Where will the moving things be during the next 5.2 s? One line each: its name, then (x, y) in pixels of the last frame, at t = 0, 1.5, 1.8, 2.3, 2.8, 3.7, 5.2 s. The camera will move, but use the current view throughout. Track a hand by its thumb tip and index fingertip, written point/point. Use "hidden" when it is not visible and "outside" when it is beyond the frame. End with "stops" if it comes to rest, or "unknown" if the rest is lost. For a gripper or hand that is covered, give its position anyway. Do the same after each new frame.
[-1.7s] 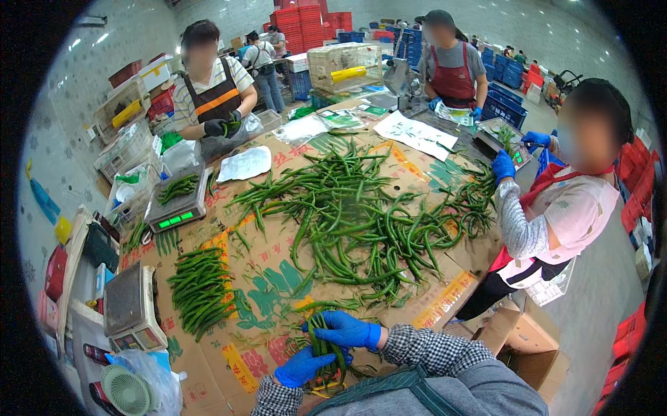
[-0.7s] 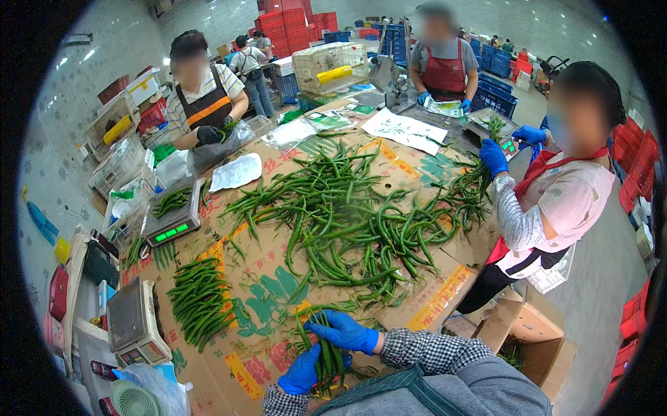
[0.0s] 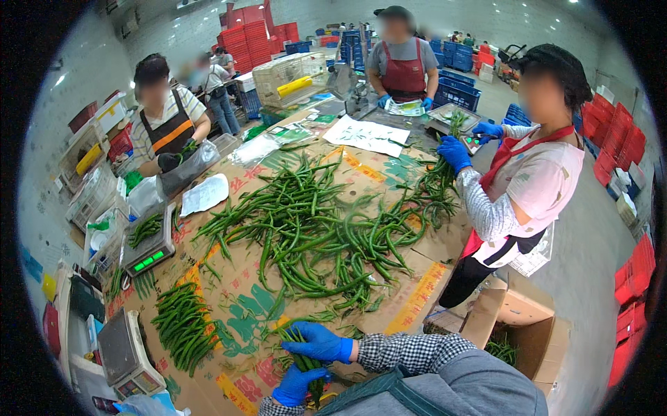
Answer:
bunch of green chili peppers: (305, 362) (267, 368) (280, 349) (294, 352) (297, 353) (293, 353) (283, 344)
long green chili pepper: hidden (311, 268) (312, 309) (292, 341) hidden hidden hidden
left hand: (324, 369)/(325, 358) (262, 354)/(270, 352) (281, 335)/(291, 329) (303, 344)/(300, 332) (312, 355)/(309, 347) (287, 341)/(296, 328) (285, 337)/(290, 324)
right hand: (287, 346)/(285, 338) (315, 264)/(306, 260) (311, 300)/(301, 297) (301, 335)/(289, 324) (296, 318)/(290, 308) (326, 353)/(318, 346) (315, 346)/(307, 335)

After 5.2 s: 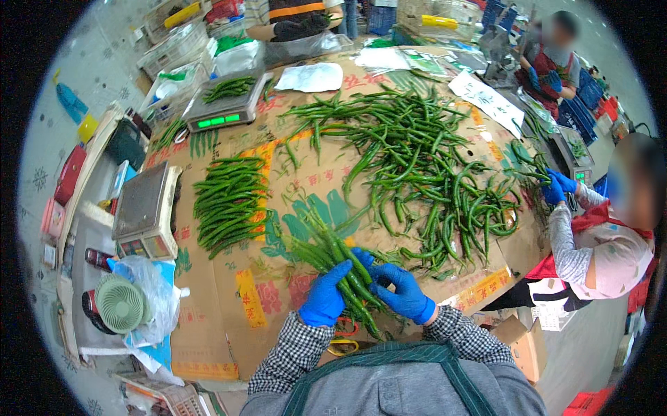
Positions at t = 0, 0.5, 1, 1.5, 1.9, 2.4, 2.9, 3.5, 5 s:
bunch of green chili peppers: (339, 270) (335, 280) (302, 288) (307, 276) (340, 284) (332, 280) (296, 277) (315, 270) (342, 276)
long green chili pepper: hidden hidden (377, 201) (386, 220) (356, 274) hidden hidden hidden hidden
left hand: (346, 264)/(356, 252) (338, 275)/(343, 262) (306, 282)/(310, 269) (308, 264)/(315, 255) (344, 272)/(355, 271) (340, 288)/(350, 275) (276, 259)/(304, 249) (315, 260)/(326, 250) (341, 271)/(356, 259)
right hand: (372, 288)/(371, 273) (365, 295)/(361, 283) (379, 210)/(382, 204) (421, 243)/(408, 242) (379, 249)/(369, 249) (346, 244)/(340, 235) (357, 224)/(355, 214) (354, 301)/(332, 295) (370, 243)/(362, 235)

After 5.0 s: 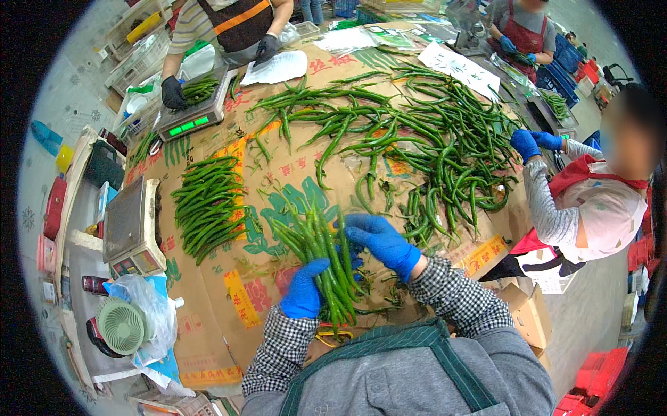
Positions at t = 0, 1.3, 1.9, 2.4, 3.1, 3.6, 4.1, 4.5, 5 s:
bunch of green chili peppers: (325, 265) (323, 263) (290, 250) (279, 254) (276, 257) (278, 260) (298, 261) (303, 270) (280, 283)
curved green chili pepper: hidden hidden hidden hidden hidden hidden (392, 236) (506, 353) hidden
left hand: (323, 261)/(339, 246) (328, 269)/(341, 254) (273, 235)/(288, 222) (249, 235)/(260, 223) (259, 241)/(268, 230) (260, 251)/(274, 235) (277, 244)/(293, 228) (281, 249)/(298, 233) (256, 267)/(275, 248)
right hand: (349, 228)/(341, 221) (321, 238)/(319, 230) (367, 230)/(358, 223) (356, 262)/(349, 254) (359, 248)/(355, 247) (329, 148)/(336, 158) (397, 222)/(401, 227) (505, 339)/(510, 337) (408, 220)/(412, 216)

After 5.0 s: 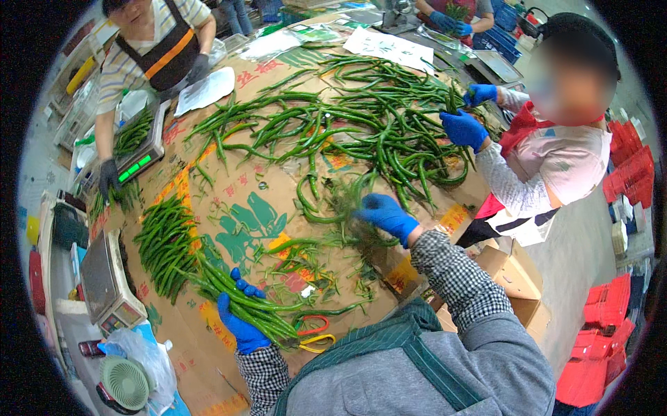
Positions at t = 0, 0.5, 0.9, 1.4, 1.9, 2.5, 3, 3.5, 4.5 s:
bunch of green chili peppers: (248, 305) (242, 309) (230, 321) (228, 320) (245, 302) (241, 301) (254, 287) (237, 316) (262, 299)
small handful of green chili peppers: hidden (303, 227) (280, 245) (354, 147) (344, 209) (469, 225) hidden hidden hidden
long green chili pepper: hidden hidden hidden hidden hidden (314, 214) (314, 214) (314, 214) (323, 231)
left hand: (221, 295)/(234, 272) (215, 301)/(225, 273) (202, 316)/(210, 289) (203, 315)/(210, 289) (217, 294)/(229, 268) (218, 292)/(230, 266) (234, 279)/(247, 257) (222, 311)/(230, 287) (245, 290)/(260, 269)
right hand: (359, 211)/(363, 206) (321, 228)/(319, 217) (299, 248)/(295, 240) (359, 170)/(355, 153) (358, 206)/(349, 194) (469, 248)/(462, 233) (412, 229)/(410, 214) (319, 183)/(315, 176) (320, 217)/(307, 207)

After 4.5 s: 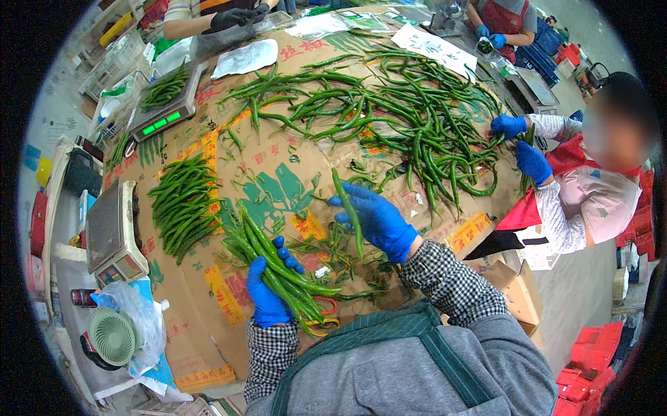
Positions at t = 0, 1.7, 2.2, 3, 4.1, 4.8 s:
bunch of green chili peppers: (276, 270) (223, 256) (224, 255) (243, 270) (290, 281) (287, 289)
scissors with red and yellow handles: (316, 317) (316, 317) (303, 317) (363, 264) (361, 271) (361, 266)
left hand: (261, 258)/(280, 240) (202, 248)/(205, 226) (201, 247)/(208, 225) (259, 283)/(260, 257) (302, 308)/(296, 278) (299, 311)/(293, 287)
right hand: (352, 197)/(339, 186) (338, 277)/(337, 263) (317, 311)/(309, 305) (354, 279)/(351, 261) (356, 292)/(356, 257) (357, 277)/(361, 249)

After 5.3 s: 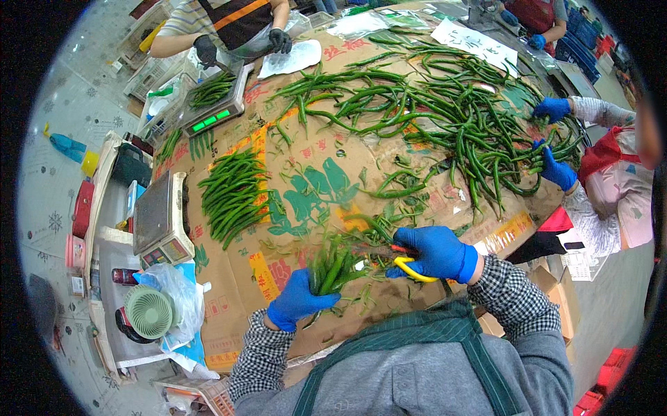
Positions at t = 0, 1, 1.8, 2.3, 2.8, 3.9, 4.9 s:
bunch of green chili peppers: (330, 270) (340, 270) (335, 254) (285, 264) (238, 232) (236, 205) (229, 196)
scissors with red and yellow handles: (397, 260) (387, 260) (383, 263) (416, 246) (393, 253) (385, 282) (312, 315)
left hand: (338, 296)/(339, 274) (343, 297)/(344, 276) (340, 275)/(331, 252) (297, 262)/(296, 247) (228, 227)/(232, 219) (236, 203)/(234, 200) (239, 223)/(234, 222)
right hand: (392, 273)/(402, 247) (383, 271)/(395, 248) (377, 281)/(388, 250) (404, 251)/(413, 239) (387, 261)/(392, 252) (382, 290)/(381, 272) (334, 318)/(326, 305)

